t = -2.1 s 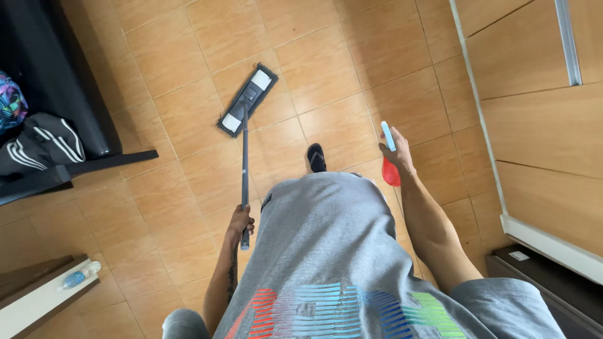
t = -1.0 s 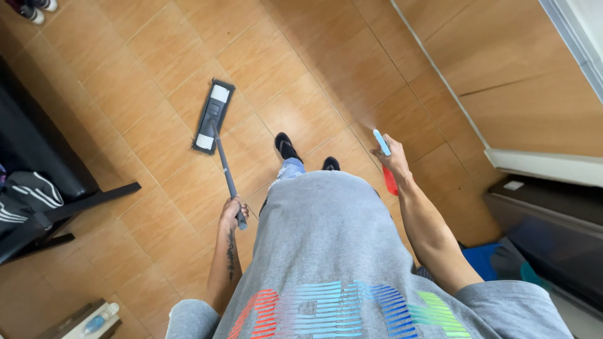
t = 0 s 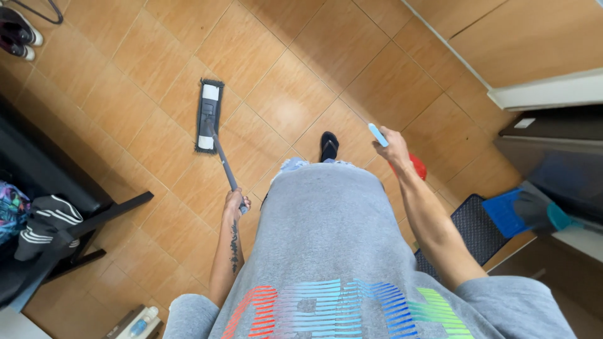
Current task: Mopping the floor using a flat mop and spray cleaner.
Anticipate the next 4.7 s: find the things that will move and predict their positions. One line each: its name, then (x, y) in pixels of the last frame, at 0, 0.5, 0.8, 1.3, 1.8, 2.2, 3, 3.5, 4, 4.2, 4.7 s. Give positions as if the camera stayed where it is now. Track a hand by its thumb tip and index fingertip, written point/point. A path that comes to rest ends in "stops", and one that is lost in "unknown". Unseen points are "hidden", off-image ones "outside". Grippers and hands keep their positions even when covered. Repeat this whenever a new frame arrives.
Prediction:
gray flat mop: (220, 151) (231, 159) (252, 171) (278, 165) (264, 162) (248, 145) (296, 77) (324, 71) (354, 104) (414, 123) (593, 186)
red spray bottle with light blue nozzle: (399, 155) (445, 237) (452, 303) (452, 293) (461, 211) (506, 87) hidden hidden hidden hidden hidden
left hand: (239, 187)/(238, 190) (244, 202)/(242, 205) (257, 209)/(258, 213) (277, 200)/(276, 205) (275, 196)/(273, 196) (260, 174)/(258, 170) (317, 105)/(317, 106) (351, 93)/(351, 89) (378, 135)/(379, 127) (444, 164)/(443, 157) outside
right hand: (371, 142)/(378, 138) (446, 211)/(453, 214) (460, 276)/(469, 282) (467, 268)/(477, 274) (449, 193)/(462, 190) (516, 58)/(530, 52) unknown

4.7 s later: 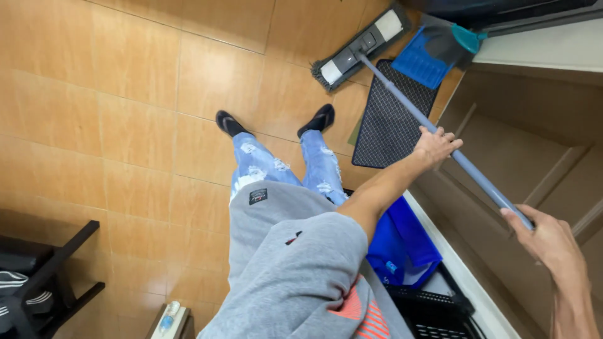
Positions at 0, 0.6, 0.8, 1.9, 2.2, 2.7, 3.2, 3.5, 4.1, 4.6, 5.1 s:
gray flat mop: (394, 90) (245, 70) (177, 58) (373, 78) (346, 41) outside outside outside (344, 15) outside outside
left hand: (441, 154)/(452, 145) (308, 91)/(308, 79) (244, 79)/(234, 62) (509, 161)/(520, 148) (490, 107)/(496, 92) (283, 1)/outside outside (258, 8)/(262, 3) (441, 70)/(451, 56) (249, 7)/outside (50, 6)/outside
right hand: (497, 212)/(509, 211) (338, 104)/(349, 101) (242, 77)/(255, 74) (539, 171)/(561, 165) (512, 110)/(530, 111) (279, 4)/(302, 2) outside (266, 26)/(289, 39) (500, 96)/(524, 92) (263, 9)/outside outside

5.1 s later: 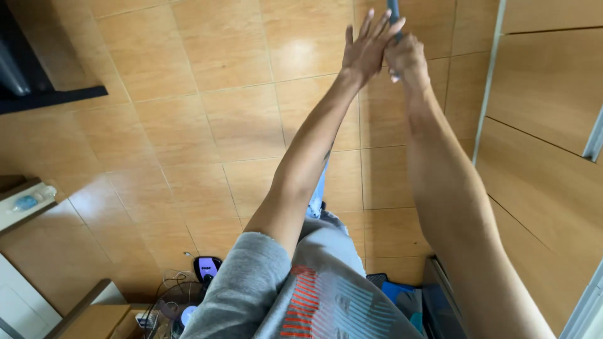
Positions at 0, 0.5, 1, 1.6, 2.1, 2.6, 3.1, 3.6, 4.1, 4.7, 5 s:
gray flat mop: (393, 11) (414, 118) (389, 223) (372, 47) (398, 31) (388, 190) (374, 256) (325, 113) (319, 59) (343, 211) (380, 293)
left hand: (372, 53)/(402, 21) (419, 187)/(431, 181) outside (373, 116)/(393, 108) (375, 53)/(408, 26) (384, 308)/(392, 307) outside (356, 226)/(361, 228) (321, 50)/(317, 50) (361, 316)/(365, 315) outside
right hand: (391, 36)/(391, 58) (423, 202)/(429, 201) outside (374, 132)/(372, 139) (396, 47)/(389, 52) outside/(392, 338) outside (353, 256)/(360, 249) (316, 70)/(318, 81) outside outside

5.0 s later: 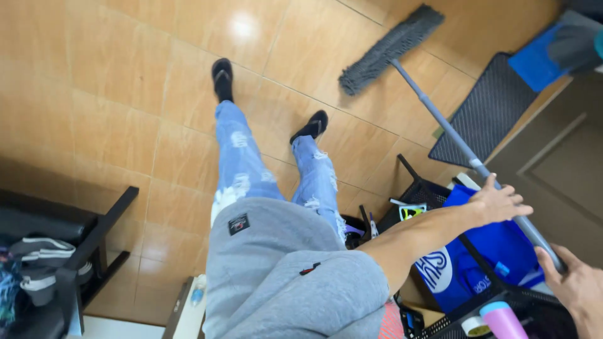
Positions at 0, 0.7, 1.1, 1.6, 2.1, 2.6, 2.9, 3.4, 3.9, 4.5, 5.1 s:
gray flat mop: (430, 105) (187, 34) (189, 51) (371, 146) (443, 195) (375, 162) (299, 125) (261, 96) (469, 171) (452, 143) outside
left hand: (503, 212)/(520, 209) (313, 106)/(326, 95) (254, 91)/(251, 81) (403, 196)/(392, 191) (444, 227)/(443, 221) (396, 180)/(394, 174) (332, 139)/(332, 134) (305, 127)/(309, 123) (479, 232)/(481, 229) (493, 210)/(497, 206) (345, 3)/outside
right hand: (532, 248)/(544, 246) (336, 139)/(353, 128) (277, 154)/(283, 135) (451, 281)/(456, 265) (487, 299)/(491, 290) (434, 246)/(436, 242) (383, 204)/(381, 191) (360, 175)/(357, 164) (522, 302)/(526, 291) (553, 275)/(553, 264) (373, 21)/(372, 15)

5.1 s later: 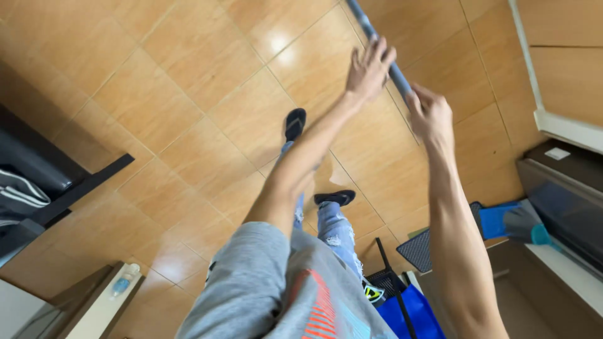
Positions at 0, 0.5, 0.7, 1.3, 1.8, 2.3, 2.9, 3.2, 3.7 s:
gray flat mop: (366, 25) (327, 42) (345, 86) (495, 266) (477, 234) (413, 134) (393, 68) (397, 101) (448, 200)
left hand: (384, 74)/(391, 53) (356, 99)/(356, 88) (400, 184)/(400, 177) outside outside (464, 227)/(462, 223) (384, 74)/(395, 61) (420, 152)/(429, 145) (524, 317)/(523, 313)
right hand: (410, 94)/(409, 90) (362, 114)/(362, 113) (412, 211)/(411, 202) outside outside (490, 264)/(494, 246) (399, 93)/(412, 68) (442, 187)/(447, 166) outside

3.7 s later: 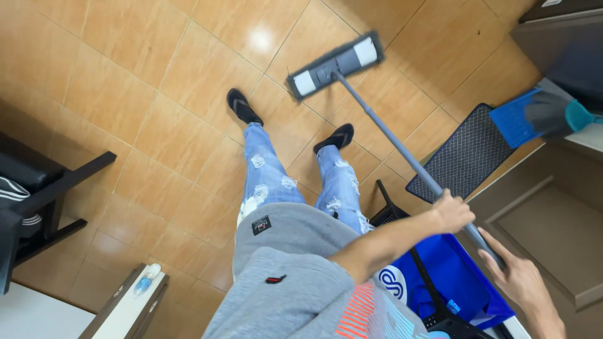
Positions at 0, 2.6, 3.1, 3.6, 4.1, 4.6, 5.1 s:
gray flat mop: (374, 118) outside outside outside (14, 60) (58, 95) outside
red spray bottle with light blue nozzle: hidden outside (200, 23) (172, 10) (206, 39) (258, 142) (243, 156)
left hand: (456, 222)/(457, 220) (146, 3)/(143, 0) outside (7, 117)/(5, 114) (28, 127)/(32, 125) (58, 140)/(63, 138) outside
right hand: (476, 251)/(480, 228) outside outside outside (179, 5)/outside (247, 113)/(253, 103) (228, 134)/(233, 126)

